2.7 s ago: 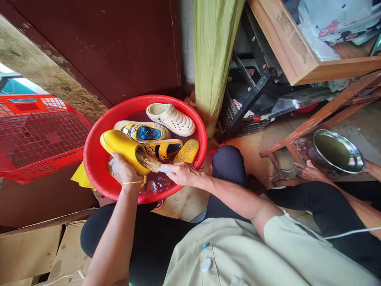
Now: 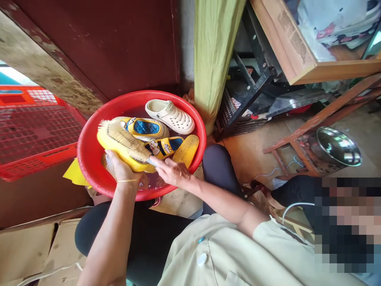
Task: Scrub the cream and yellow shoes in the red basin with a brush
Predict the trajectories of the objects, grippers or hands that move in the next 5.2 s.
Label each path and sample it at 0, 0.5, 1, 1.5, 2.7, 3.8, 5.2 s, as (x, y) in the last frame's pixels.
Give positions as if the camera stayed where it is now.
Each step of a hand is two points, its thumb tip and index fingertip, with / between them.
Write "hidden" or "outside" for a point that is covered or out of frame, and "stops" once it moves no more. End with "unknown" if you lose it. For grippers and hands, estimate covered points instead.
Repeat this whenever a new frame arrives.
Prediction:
scrub brush with blue handle: (130, 145) (120, 157) (108, 165) (155, 111) (156, 120) (120, 112) hidden
yellow clog: (122, 148) (108, 155) (107, 158) (135, 123) (151, 134) stops
yellow clog: (186, 150) (186, 150) (186, 150) (186, 150) (175, 160) (138, 148) (132, 139)
left hand: (105, 149)/(128, 139) (104, 152)/(119, 140) (92, 157)/(111, 143) (133, 125)/(126, 123) (173, 165)/(171, 154) (116, 144)/(135, 139) (123, 139)/(135, 133)
right hand: (157, 169)/(151, 157) (160, 180)/(150, 171) (165, 170)/(154, 162) (180, 133)/(175, 121) (177, 140)/(172, 128) (155, 148)/(151, 134) unknown

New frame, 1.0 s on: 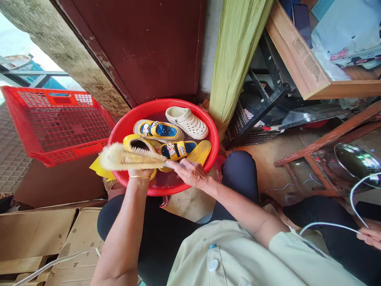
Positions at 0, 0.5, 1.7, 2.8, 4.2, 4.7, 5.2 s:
scrub brush with blue handle: (136, 159) (179, 116) (178, 124) (153, 115) hidden (152, 139) (154, 151)
yellow clog: (141, 151) (164, 125) (179, 134) stops
yellow clog: (199, 153) (199, 153) (191, 161) (160, 147) (159, 139) (153, 149) (148, 147)
left hand: (123, 151)/(138, 141) (157, 127)/(152, 125) (188, 166)/(187, 156) (142, 142)/(157, 140) (152, 138)/(160, 134) (139, 136)/(148, 139) (140, 137)/(145, 138)
right hand: (180, 169)/(171, 161) (198, 137)/(194, 126) (193, 144)/(190, 133) (176, 148)/(174, 136) unknown

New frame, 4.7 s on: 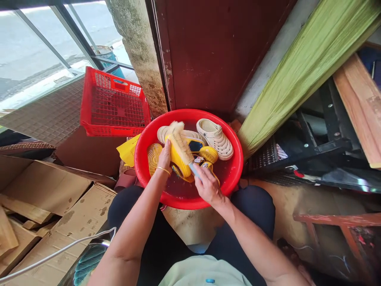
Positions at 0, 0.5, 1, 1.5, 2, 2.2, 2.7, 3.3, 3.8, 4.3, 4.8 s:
scrub brush with blue handle: (182, 147) (179, 158) (183, 153) (193, 142) (193, 141) (192, 142) (200, 141) (204, 143) (174, 157) (188, 153) (213, 146)
yellow clog: (179, 156) (174, 152) (180, 157) (183, 159) (192, 161) (191, 162) (196, 156) (196, 158) (200, 155) (200, 158) (199, 161)
left hand: (171, 140)/(176, 144) (171, 140)/(174, 142) (174, 144)/(175, 145) (180, 146)/(185, 148) (193, 163)/(186, 151) (194, 165)/(186, 151) (200, 167)/(186, 148) (193, 170)/(192, 156) (196, 168)/(195, 160) unknown
right hand: (198, 177)/(194, 163) (198, 185)/(190, 170) (201, 181)/(195, 167) (206, 170)/(202, 158) (207, 166)/(202, 156) (208, 167)/(203, 156) (213, 168)/(208, 157) (213, 167)/(208, 157) (205, 176)/(199, 164) (209, 173)/(203, 163) (218, 167)/(215, 158)

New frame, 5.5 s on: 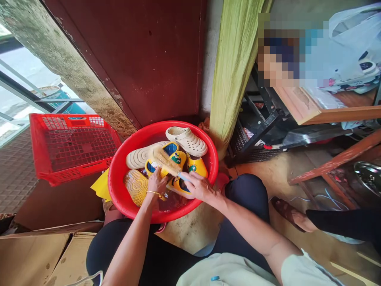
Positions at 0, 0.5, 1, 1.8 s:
scrub brush with blue handle: (168, 163) (175, 145) (190, 166) (182, 146)
yellow clog: (174, 162) (162, 166) (154, 152) hidden
left hand: (166, 177)/(166, 172) (155, 177)/(153, 171) (154, 166)/(147, 161) unknown
right hand: (187, 182)/(180, 174) (192, 167)/(186, 159) (200, 180)/(194, 176) (193, 169)/(187, 162)

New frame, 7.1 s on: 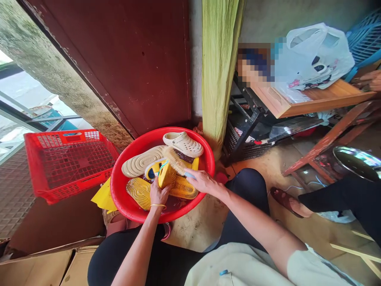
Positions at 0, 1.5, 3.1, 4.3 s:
scrub brush with blue handle: (177, 162) (177, 180) (191, 170) (177, 164)
yellow cartoon slide with teal insole: (167, 173) (159, 178) (157, 154) (165, 153)
left hand: (172, 183)/(165, 176) (151, 175)/(148, 170) (155, 156)/(155, 152) (135, 185)/(135, 175)
right hand: (188, 181)/(182, 171) (201, 187)/(192, 183) (206, 188)/(200, 181) (195, 172)/(188, 167)

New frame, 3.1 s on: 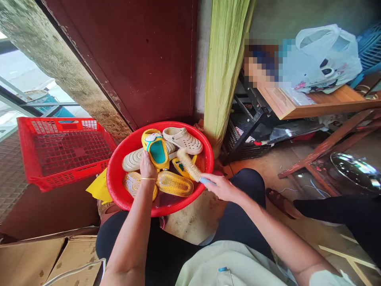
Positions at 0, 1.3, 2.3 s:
scrub brush with blue handle: (190, 167) (176, 160) (176, 153)
yellow cartoon slide with teal insole: (156, 149) (164, 148) (164, 148)
yellow cartoon slide with teal insole: hidden (141, 178) (151, 167)
left hand: (155, 150)/(154, 146) (132, 178)/(133, 169) (133, 166)/(148, 161)
right hand: (204, 186)/(198, 178) (193, 169)/(187, 164) (193, 169)/(187, 161)

